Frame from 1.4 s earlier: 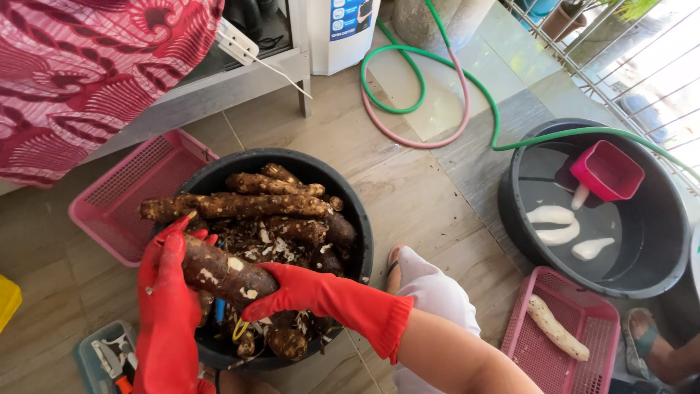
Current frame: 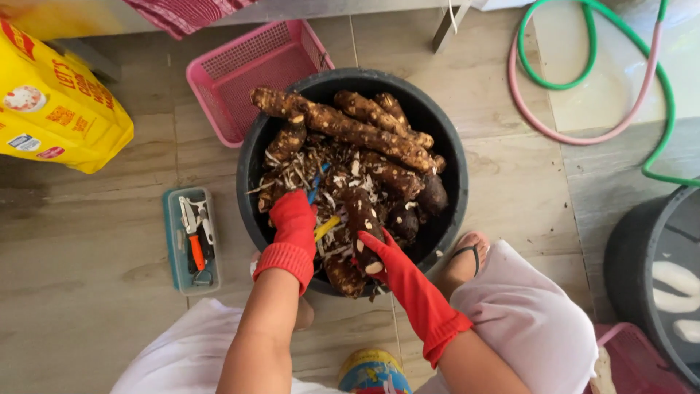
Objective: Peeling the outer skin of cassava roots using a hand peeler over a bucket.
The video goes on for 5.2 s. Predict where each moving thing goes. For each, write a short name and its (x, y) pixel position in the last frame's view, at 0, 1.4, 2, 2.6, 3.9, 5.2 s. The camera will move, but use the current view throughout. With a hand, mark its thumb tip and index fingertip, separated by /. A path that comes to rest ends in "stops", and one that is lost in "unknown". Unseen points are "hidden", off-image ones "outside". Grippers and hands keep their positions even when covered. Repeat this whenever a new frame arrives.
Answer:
thick cassava root piece: (364, 228) (400, 273) (393, 282) (396, 283) (399, 280) (393, 275)
blue hand peeler: (316, 186) (392, 269) (334, 196) (351, 197) (366, 231) (352, 211)
left hand: (315, 206)/(302, 202) (381, 293)/(375, 272) (329, 219)/(321, 199) (334, 218)/(328, 205) (362, 255)/(351, 248) (351, 235)/(339, 223)
right hand: (355, 232)/(367, 223) (388, 321)/(413, 255) (390, 327)/(407, 269) (387, 337)/(410, 270) (389, 321)/(400, 279) (382, 326)/(405, 268)

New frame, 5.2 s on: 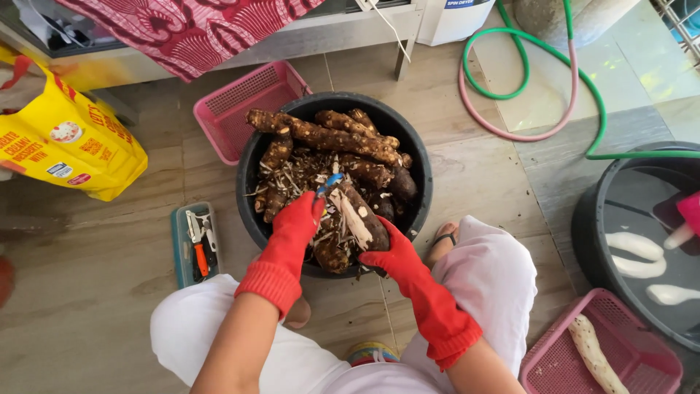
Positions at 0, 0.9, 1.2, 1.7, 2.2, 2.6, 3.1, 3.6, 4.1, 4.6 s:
blue hand peeler: (327, 185) (309, 181) (315, 177) (363, 228) (344, 194) (348, 203) (317, 182) (362, 235) (327, 191) (323, 190)
left hand: (326, 199)/(317, 197) (315, 184)/(320, 187) (332, 176)/(339, 178) (350, 242)/(343, 235) (331, 214)/(325, 205) (340, 221)/(335, 211) (313, 202)/(306, 197) (342, 238)/(339, 235) (333, 210)/(321, 212) (322, 203)/(312, 198)
right hand: (353, 261)/(371, 219) (355, 260)/(372, 213) (350, 261)/(362, 216) (361, 243)/(378, 205) (357, 254)/(371, 213) (355, 247)/(372, 209) (346, 266)/(361, 212) (346, 256)/(368, 207) (345, 247)/(370, 208) (346, 263)/(364, 223)

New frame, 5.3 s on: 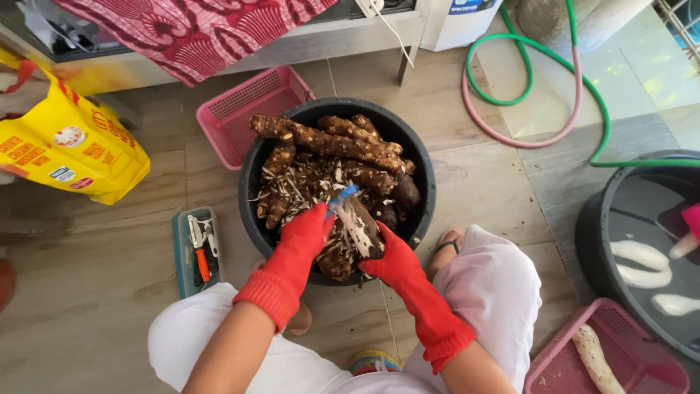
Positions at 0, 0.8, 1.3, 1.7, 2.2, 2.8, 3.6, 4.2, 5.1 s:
thick cassava root piece: (360, 231) (358, 230) (363, 232) (355, 234) (374, 231) (373, 240) stops
blue hand peeler: (339, 200) (324, 195) (344, 202) (322, 206) (363, 227) (357, 222) (355, 223) (336, 205) (339, 213)
left hand: (335, 218)/(323, 218) (326, 209)/(312, 206) (341, 219)/(329, 219) (339, 197)/(337, 209) (352, 242)/(348, 232) (342, 238)/(342, 228) (349, 226)/(337, 228) (330, 226)/(326, 213) (341, 235)/(338, 231)
right hand: (357, 268)/(376, 222) (356, 268)/(375, 220) (366, 264)/(383, 218) (353, 269)/(372, 219) (359, 250)/(367, 223) (348, 259)/(365, 218) (355, 259)/(363, 223) (355, 263)/(360, 230) (348, 254)/(359, 228)

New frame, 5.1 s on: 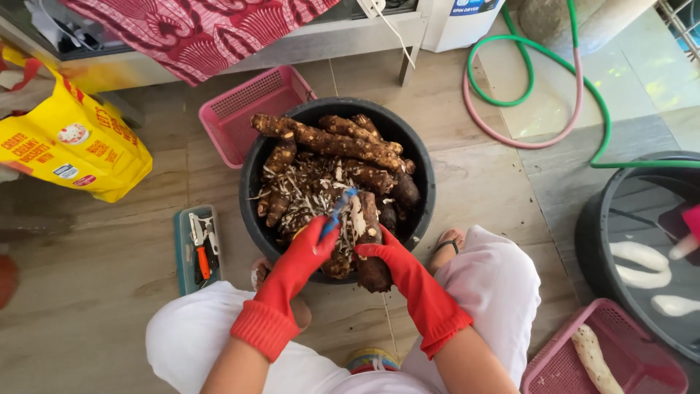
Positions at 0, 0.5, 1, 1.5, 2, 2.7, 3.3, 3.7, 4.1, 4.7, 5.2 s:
blue hand peeler: (337, 211) (322, 194) (332, 198) (324, 200) (320, 198) (339, 202) (337, 203) (335, 203) (361, 232) (354, 227) (319, 189)
left hand: (339, 233)/(336, 229) (322, 209)/(311, 204) (326, 214)/(316, 212) (324, 217)/(319, 218) (321, 219)/(320, 215) (327, 219)/(321, 221) (329, 220)/(322, 211) (334, 215)/(338, 212) (345, 246)/(348, 230) (344, 247)/(345, 232) (314, 207)/(321, 209)
right hand: (345, 251)/(356, 226) (349, 271)/(356, 229) (349, 265)/(363, 222) (345, 263)/(354, 219) (351, 252)/(360, 219) (356, 263)/(361, 222) (348, 263)/(358, 218) (352, 239)/(360, 217) (361, 242)/(367, 219) stops

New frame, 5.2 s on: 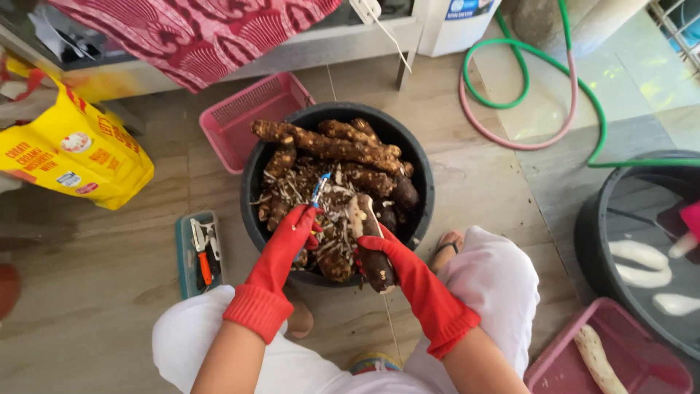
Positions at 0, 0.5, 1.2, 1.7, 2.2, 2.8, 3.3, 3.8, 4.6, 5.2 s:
thick cassava root piece: (371, 242) (385, 156) (344, 155) (345, 155) (358, 156) (352, 154) (357, 162) (361, 170) (357, 172) (349, 170)
blue hand peeler: (318, 192) (296, 125) (309, 125) (314, 126) (345, 146) (327, 137) (342, 149) (336, 155) (345, 165) (313, 146)
left hand: (313, 210)/(320, 211) (298, 150)/(310, 138) (310, 142)/(305, 145) (314, 144)/(308, 145) (340, 163)/(335, 168) (325, 153)/(320, 153) (331, 167)/(324, 170) (329, 182)/(323, 179) (336, 181)/(332, 179) (312, 162)/(306, 164)
right hand: (359, 240)/(365, 221) (374, 147)/(382, 132) (330, 170)/(336, 139) (328, 167)/(336, 135) (348, 166)/(355, 140) (334, 174)/(345, 133) (342, 193)/(351, 141) (343, 202)/(356, 149) (345, 205)/(358, 153) (339, 203)/(344, 152)

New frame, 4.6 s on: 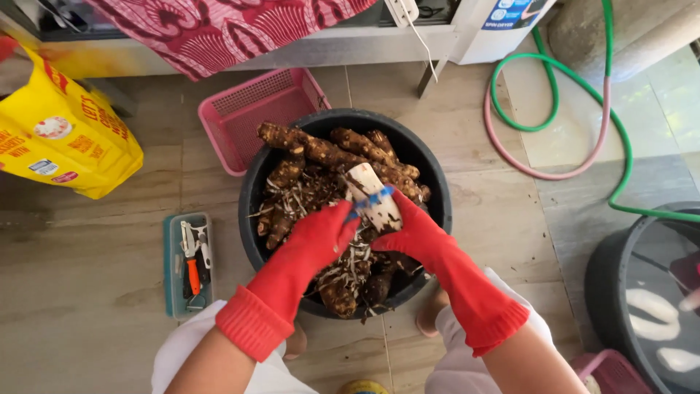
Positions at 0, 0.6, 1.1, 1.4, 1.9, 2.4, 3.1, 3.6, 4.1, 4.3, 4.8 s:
thick cassava root piece: (382, 214) (377, 220) (379, 215) (382, 203) (369, 193) (356, 203) (368, 214) (384, 205) (369, 219) (370, 221) (376, 221)
blue hand peeler: (367, 202) (332, 173) (327, 172) (355, 256) (315, 219) (304, 162) (318, 159) (361, 187) (312, 177) (324, 167) (359, 196)
left hand: (356, 222)/(350, 214) (330, 194)/(320, 191) (331, 192)/(324, 194) (361, 216)/(374, 236) (317, 198)/(331, 213) (312, 160)/(317, 151) (317, 176)/(306, 179) (348, 213)/(342, 204) (337, 170)/(338, 164) (343, 172)/(340, 166) (331, 215)/(333, 203)
right hand: (365, 254)/(383, 190) (364, 263)/(371, 193) (363, 253)/(367, 185) (355, 221)/(364, 178) (408, 165)/(408, 150) (354, 249)/(357, 191) (370, 255)/(366, 208) (386, 231)/(382, 205) (380, 238)/(368, 218) (360, 252)/(366, 201) (362, 253)/(379, 199)

